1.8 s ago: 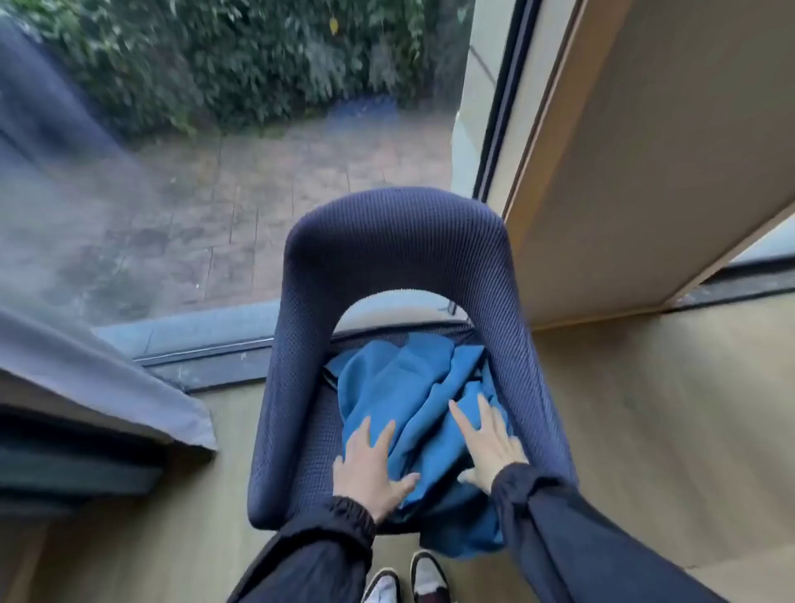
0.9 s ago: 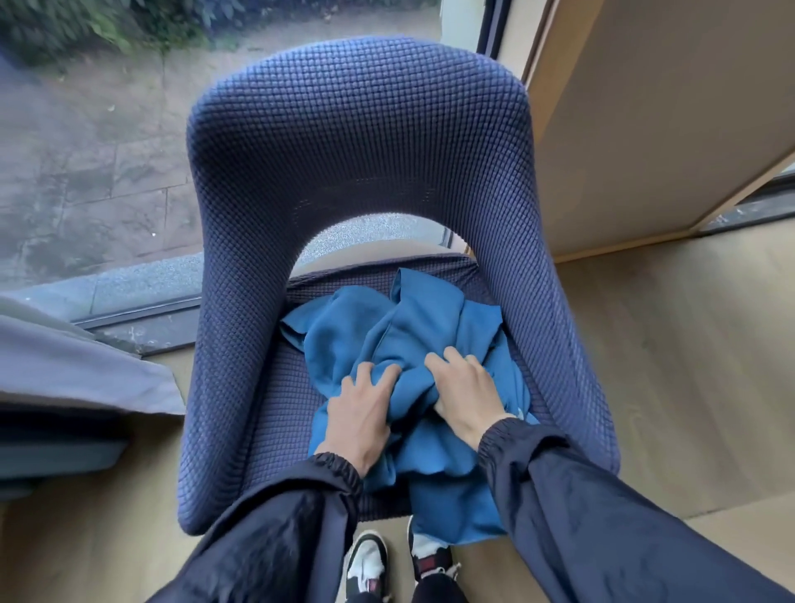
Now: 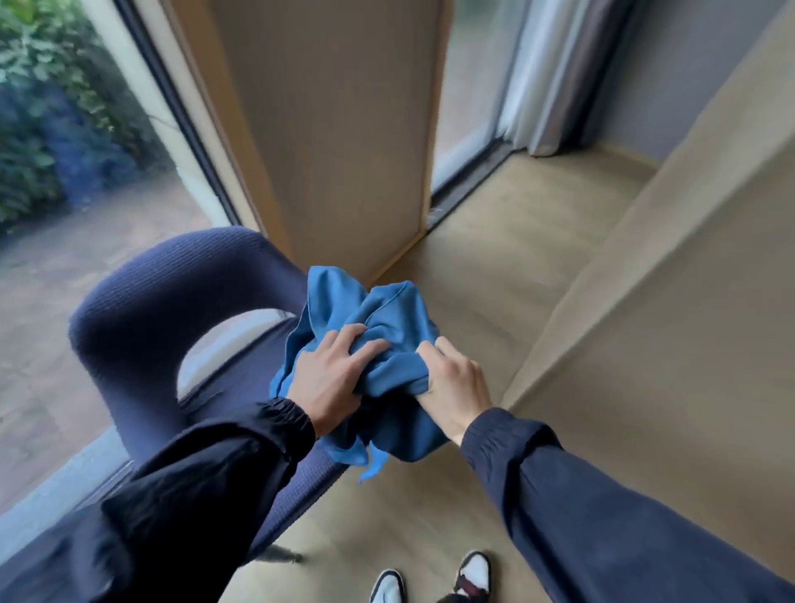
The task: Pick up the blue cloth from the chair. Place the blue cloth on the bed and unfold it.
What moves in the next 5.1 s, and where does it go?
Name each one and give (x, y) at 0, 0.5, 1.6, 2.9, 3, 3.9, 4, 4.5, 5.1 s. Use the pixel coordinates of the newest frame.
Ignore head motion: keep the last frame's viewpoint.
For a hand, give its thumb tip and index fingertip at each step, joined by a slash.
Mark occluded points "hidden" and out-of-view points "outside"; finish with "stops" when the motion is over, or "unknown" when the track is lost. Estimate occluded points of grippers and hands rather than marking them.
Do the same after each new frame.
blue cloth with gold stripe: (379, 361) (780, 556) hidden hidden hidden hidden hidden hidden outside
left hand: (359, 393)/(384, 347) (694, 550)/(783, 527) unknown
right hand: (424, 385)/(431, 372) outside unknown

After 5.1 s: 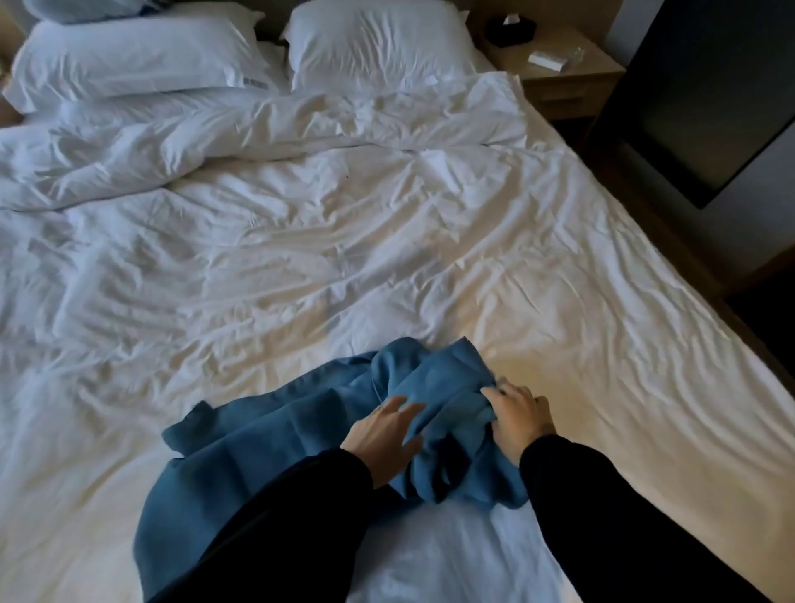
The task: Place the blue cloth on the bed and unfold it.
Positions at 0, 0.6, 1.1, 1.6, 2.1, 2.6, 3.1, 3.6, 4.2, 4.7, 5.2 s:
blue cloth with gold stripe: (354, 416) (398, 421) (353, 424) (271, 455) (267, 479) (268, 527) (230, 520) (175, 525) outside outside outside
left hand: (422, 431)/(424, 396) (257, 507)/(250, 450) (136, 486)/(142, 482) (54, 565)/(45, 555) outside/(15, 602) outside outside (10, 602)/outside outside outside outside
right hand: (499, 415)/(481, 388) (334, 453)/(317, 409) (250, 465)/(239, 458) (138, 528)/(152, 505) (147, 558)/(164, 565) outside (78, 587)/(99, 572) (18, 545)/(35, 482) outside outside outside

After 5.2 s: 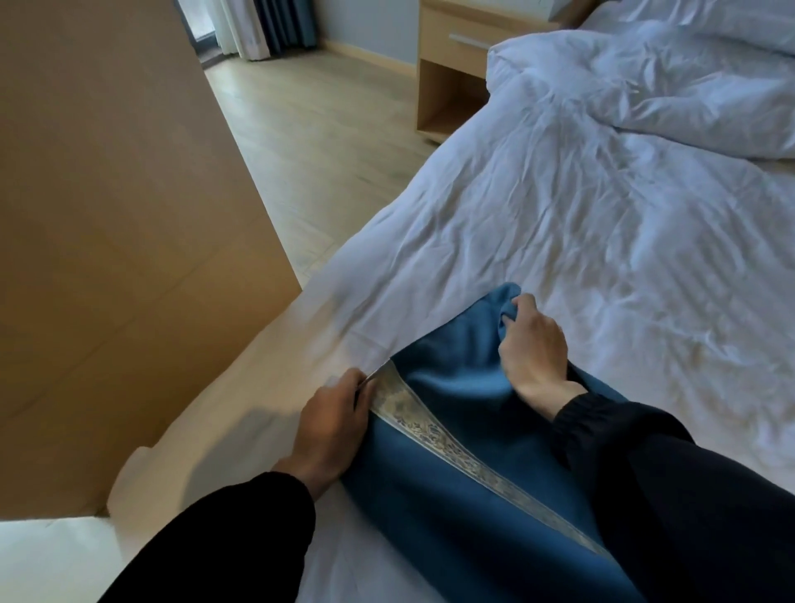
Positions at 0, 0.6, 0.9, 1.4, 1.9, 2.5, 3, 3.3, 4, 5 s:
blue cloth with gold stripe: (478, 472) (392, 360) (366, 349) (408, 372) (415, 393) (336, 381) (370, 416) (363, 432) (355, 431) (389, 434)
left hand: (373, 378)/(364, 392) (281, 287)/(274, 304) (257, 276)/(248, 295) (253, 340)/(251, 320) (234, 393)/(221, 330) (146, 322)/(161, 296) (157, 441)/(170, 401) (133, 424)/(142, 411) (150, 419)/(161, 390) (402, 337)/(394, 307)
right hand: (518, 325)/(516, 309) (440, 224)/(441, 222) (394, 237)/(410, 207) (252, 421)/(276, 382) (304, 382)/(308, 385) (218, 354)/(234, 377) (215, 457)/(259, 417) (194, 476)/(230, 414) (207, 454)/(243, 452) (461, 373)/(477, 373)

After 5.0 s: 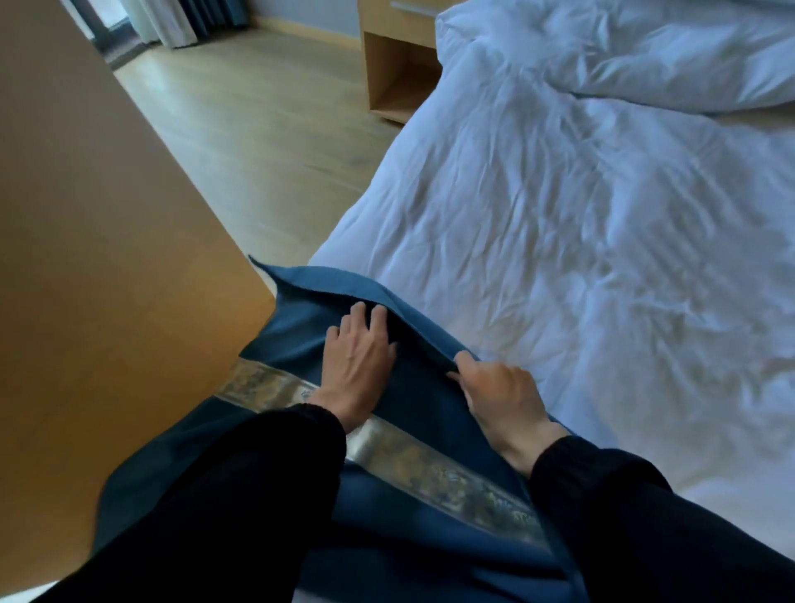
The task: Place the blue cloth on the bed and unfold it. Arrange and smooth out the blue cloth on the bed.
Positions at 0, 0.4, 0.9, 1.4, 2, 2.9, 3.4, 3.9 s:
blue cloth with gold stripe: (391, 460) (470, 409) (465, 404) (458, 434) (523, 463) (580, 565) outside outside
left hand: (389, 355)/(376, 325) (429, 253)/(419, 257) (448, 290)/(441, 259) (475, 361)/(473, 344) (514, 601)/(487, 551) outside outside outside
right hand: (455, 384)/(471, 383) (511, 295)/(544, 281) (554, 343)/(554, 305) (564, 353)/(577, 307) outside/(554, 550) outside outside outside

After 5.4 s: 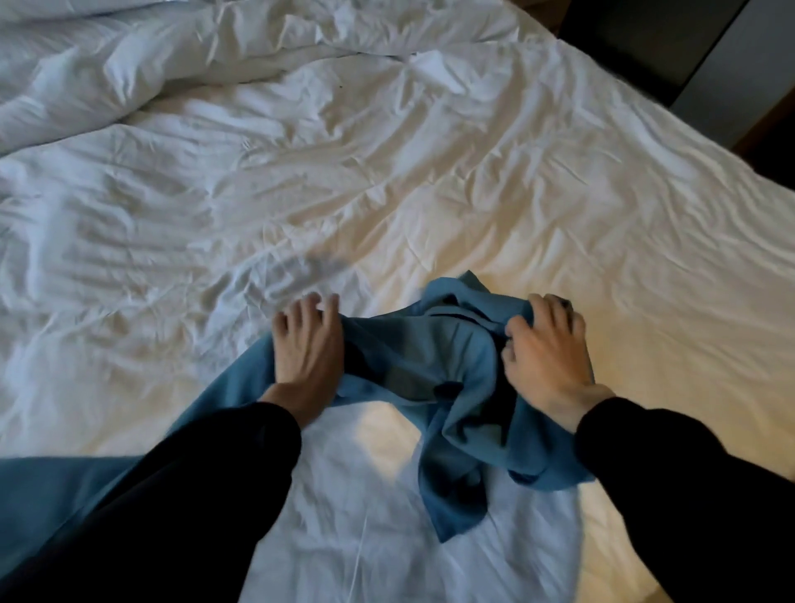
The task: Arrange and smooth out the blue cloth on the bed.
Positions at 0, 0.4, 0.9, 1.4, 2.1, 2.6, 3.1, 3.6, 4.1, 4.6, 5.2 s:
blue cloth with gold stripe: (404, 367) (418, 372) (431, 343) (435, 341) (441, 308) (442, 315) (455, 292) (450, 313) (405, 310) (384, 304) (339, 335)
left hand: (321, 336)/(324, 303) (387, 409)/(401, 377) (391, 296)/(387, 294) (395, 302)/(410, 267) (374, 218)/(373, 219) (399, 281)/(399, 266) (491, 294)/(474, 300) (387, 289)/(386, 277) (315, 258)/(308, 246) (327, 282)/(316, 220) (346, 423)/(302, 381)
right hand: (514, 350)/(521, 341) (452, 439)/(461, 369) (507, 296)/(497, 284) (472, 364)/(456, 294) (515, 217)/(507, 196) (531, 284)/(512, 260) (510, 273)/(487, 264) (509, 230)/(494, 225) (464, 190)/(458, 188) (430, 214)/(408, 185) (385, 372)/(379, 376)

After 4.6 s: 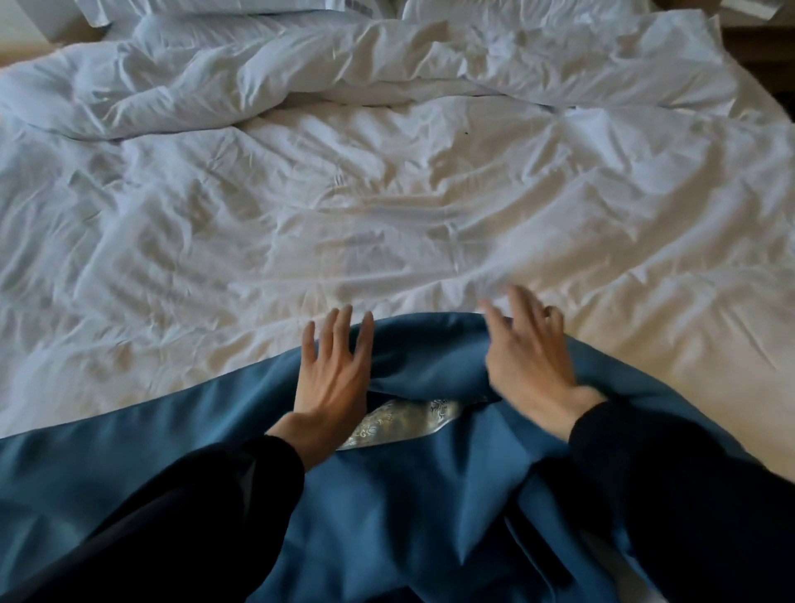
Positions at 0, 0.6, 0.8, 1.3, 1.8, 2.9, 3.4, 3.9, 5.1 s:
blue cloth with gold stripe: (397, 460) (319, 493) (271, 529) outside outside outside outside outside (590, 591)
left hand: (344, 393)/(357, 316) outside/(256, 527) outside outside outside outside outside outside outside
right hand: (506, 355)/(490, 305) (350, 586)/(347, 573) outside outside outside outside outside outside outside

